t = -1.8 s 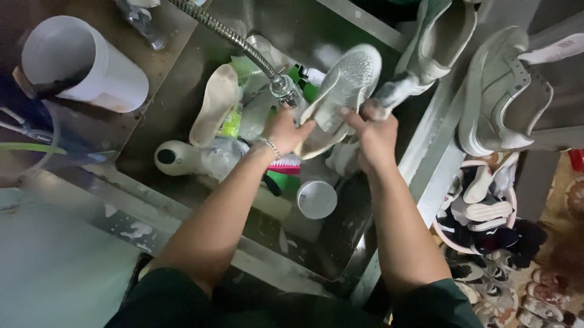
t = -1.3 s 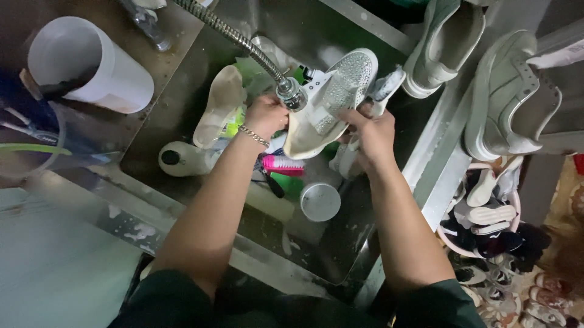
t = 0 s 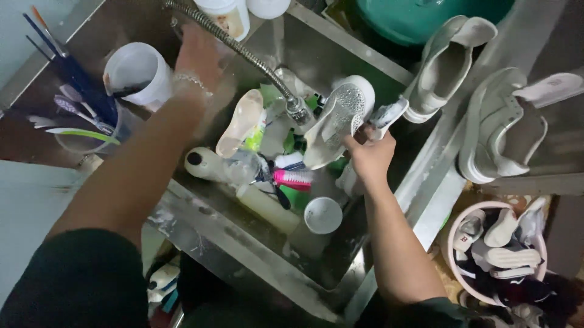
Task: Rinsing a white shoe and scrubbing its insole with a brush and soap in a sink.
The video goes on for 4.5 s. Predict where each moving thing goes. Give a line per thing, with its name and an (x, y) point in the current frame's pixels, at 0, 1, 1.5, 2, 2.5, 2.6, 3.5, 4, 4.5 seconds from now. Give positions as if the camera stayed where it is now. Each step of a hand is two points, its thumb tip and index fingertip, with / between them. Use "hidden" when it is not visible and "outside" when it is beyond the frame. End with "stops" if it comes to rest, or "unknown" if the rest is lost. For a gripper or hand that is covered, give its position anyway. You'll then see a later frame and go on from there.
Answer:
white rhinestone shoe: (338, 121) (271, 210) (258, 271) (264, 282) (266, 297) (272, 293) (247, 257) (254, 253) (267, 256)
white brush with gray handle: (387, 117) (353, 236) (333, 225) (325, 215) (335, 257) (334, 257) (322, 216) (320, 225) (294, 260)
metal faucet handle: (182, 27) (169, 87) (169, 87) hidden hidden hidden hidden hidden hidden
left hand: (225, 68)/(211, 38) (277, 222)/(247, 196) (217, 282)/(225, 274) (238, 299)/(224, 267) (260, 282)/(258, 272) (279, 303)/(265, 258) (248, 282)/(248, 223) (248, 279)/(255, 223) (263, 291)/(268, 230)
right hand: (348, 136)/(360, 137) (306, 230)/(329, 206) (297, 243)/(309, 231) (311, 234)/(312, 228) (298, 273)/(296, 246) (294, 274)/(297, 249) (329, 219)/(336, 216) (321, 239)/(323, 228) (291, 270)/(292, 261)

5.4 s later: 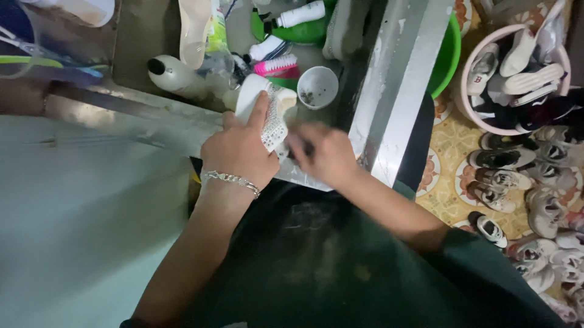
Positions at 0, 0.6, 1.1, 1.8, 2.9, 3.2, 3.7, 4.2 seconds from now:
white brush with gray handle: (301, 146) (309, 132) (312, 135) (302, 139) (316, 128) (319, 131) (313, 154) (311, 155)
left hand: (271, 151)/(261, 94) (269, 154)/(267, 97) (264, 153)/(269, 99) (267, 153)/(268, 98) (266, 156)/(272, 100) (263, 158)/(274, 101) stops
right hand: (290, 141)/(294, 132) (298, 137)/(305, 133) (299, 140)/(304, 137) (291, 136)/(297, 131) (299, 137)/(308, 138) (299, 142)/(307, 140) (295, 156)/(302, 155) (297, 155)/(303, 157)

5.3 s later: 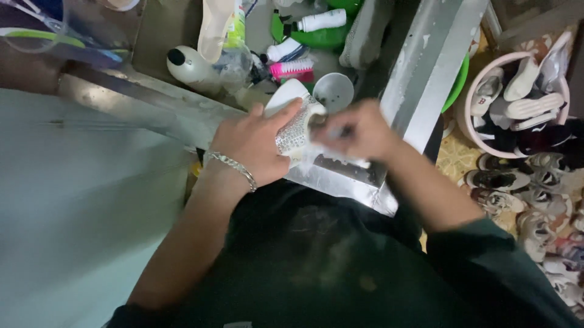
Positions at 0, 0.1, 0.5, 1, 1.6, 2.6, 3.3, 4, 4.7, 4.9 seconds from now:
white rhinestone shoe: (294, 126) (295, 128) (295, 126) (294, 127) (294, 123) (292, 120) (290, 120) (284, 133) (271, 145) (284, 155)
white brush with gray handle: (332, 132) (324, 157) (337, 128) (326, 161) (331, 139) (317, 158) (315, 137) (315, 128) (351, 111) (319, 151)
left hand: (280, 156)/(302, 101) (280, 157)/(304, 101) (281, 159)/(301, 102) (277, 154)/(303, 96) (286, 154)/(295, 96) (290, 153)/(296, 91) (287, 151)/(293, 91) (280, 147)/(294, 92) (271, 142)/(254, 114) (294, 161)/(241, 124)
right hand: (312, 147)/(323, 142) (307, 160)/(319, 160) (316, 143)/(322, 143) (308, 161)/(312, 160) (316, 146)/(321, 149) (305, 151)/(308, 148) (308, 129)/(313, 132) (312, 131)/(316, 130) (347, 128)/(359, 110) (300, 164)/(314, 136)

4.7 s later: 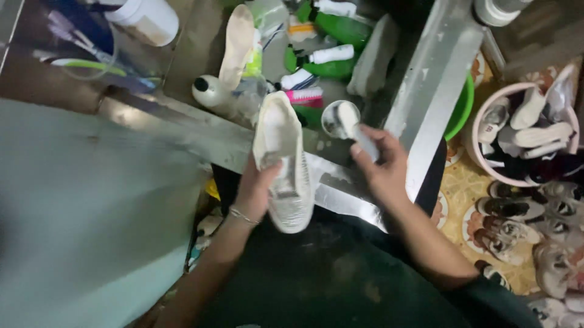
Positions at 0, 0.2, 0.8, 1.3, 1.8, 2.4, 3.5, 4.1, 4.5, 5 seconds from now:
white rhinestone shoe: (283, 162) (294, 171) (294, 183) (287, 193) (307, 189) (314, 200) (305, 208) (311, 202) (311, 195) (262, 181)
white brush with gray handle: (358, 133) (327, 169) (339, 152) (373, 152) (302, 127) (301, 127) (283, 168) (305, 132) (343, 99) (349, 79)
left hand: (283, 159)/(268, 134) (303, 176)/(257, 142) (280, 113)/(284, 123) (274, 101)/(306, 111) (296, 112)/(309, 111) (309, 124)/(316, 116) (301, 117)/(311, 121) (309, 124)/(317, 129) (296, 116)/(309, 129) (217, 133)/(214, 118)
right hand: (354, 149)/(365, 132) (309, 180)/(323, 155) (345, 176)/(342, 157) (385, 133)/(385, 129) (309, 100)/(318, 113) (310, 87)/(331, 105) (291, 126)/(300, 145) (344, 66)/(358, 87) (387, 48)/(389, 79) (374, 54)/(362, 64)

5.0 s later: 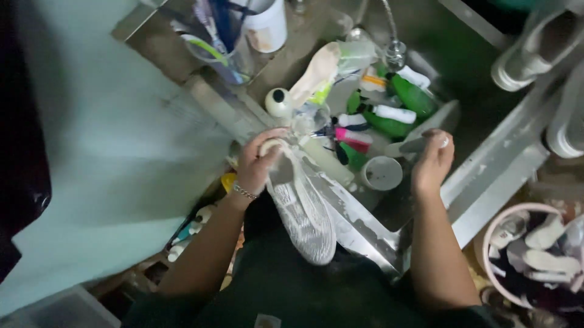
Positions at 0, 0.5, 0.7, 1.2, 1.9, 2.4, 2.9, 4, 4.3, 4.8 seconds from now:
white rhinestone shoe: (298, 202) (242, 140) (228, 127) (226, 128) (236, 113) (231, 119) stops
white brush with gray handle: (411, 146) (400, 151) (396, 147) (404, 138) hidden hidden hidden (372, 149) stops
cream shoe insole: (315, 75) (315, 75) (315, 75) (315, 75) (315, 75) (315, 75) (326, 72) (358, 57) (383, 101) (386, 101)
left hand: (282, 145)/(283, 131) (180, 172)/(184, 168) (191, 149)/(182, 159) (209, 152)/(189, 148) (244, 136)/(214, 126) (305, 144)/(297, 145) (303, 132)/(296, 148) (303, 137)/(296, 148) (340, 79)/(334, 75) (333, 5)/outside
right hand: (444, 136)/(426, 138) (411, 139)/(415, 141) (399, 141)/(406, 139) (409, 142)/(409, 136) (373, 143)/(374, 144) (342, 105)/(339, 105) (353, 71)/(359, 64) (358, 71)/(358, 76) (385, 109)/(383, 115) (386, 111)/(387, 115)

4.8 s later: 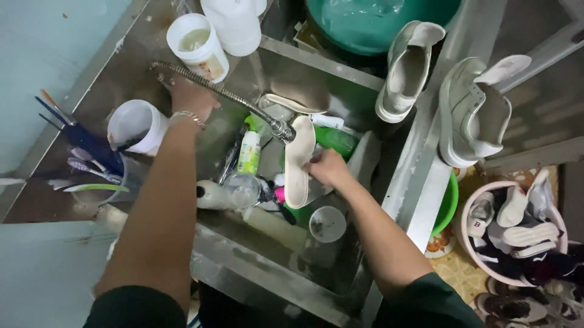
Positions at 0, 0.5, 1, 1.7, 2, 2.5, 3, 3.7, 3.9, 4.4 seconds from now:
cream shoe insole: (298, 160) (304, 146) (302, 144) (302, 158) (305, 139) (295, 151) (249, 208) (230, 220) (238, 230) (230, 234)
pink scrub brush: (280, 194) (280, 194) (280, 194) (280, 194) (280, 194) (280, 194) (287, 197) (323, 219) (322, 229) (313, 242)
left hand: (218, 97)/(208, 76) (210, 114)/(203, 101) (222, 120)/(212, 103) (211, 112)/(198, 97) (204, 109)/(199, 90) (275, 169)/(269, 167) (253, 229)/(245, 215) (246, 259)/(245, 234) (244, 266)/(245, 234) (251, 273)/(237, 231)
right hand: (302, 168)/(307, 168) (310, 158)/(314, 155) (305, 155)/(306, 156) (305, 168)/(311, 163) (308, 153)/(309, 153) (294, 161)/(302, 158) (292, 200)/(298, 188) (318, 229)/(330, 208) (328, 235)/(340, 227) (319, 225)/(324, 227)

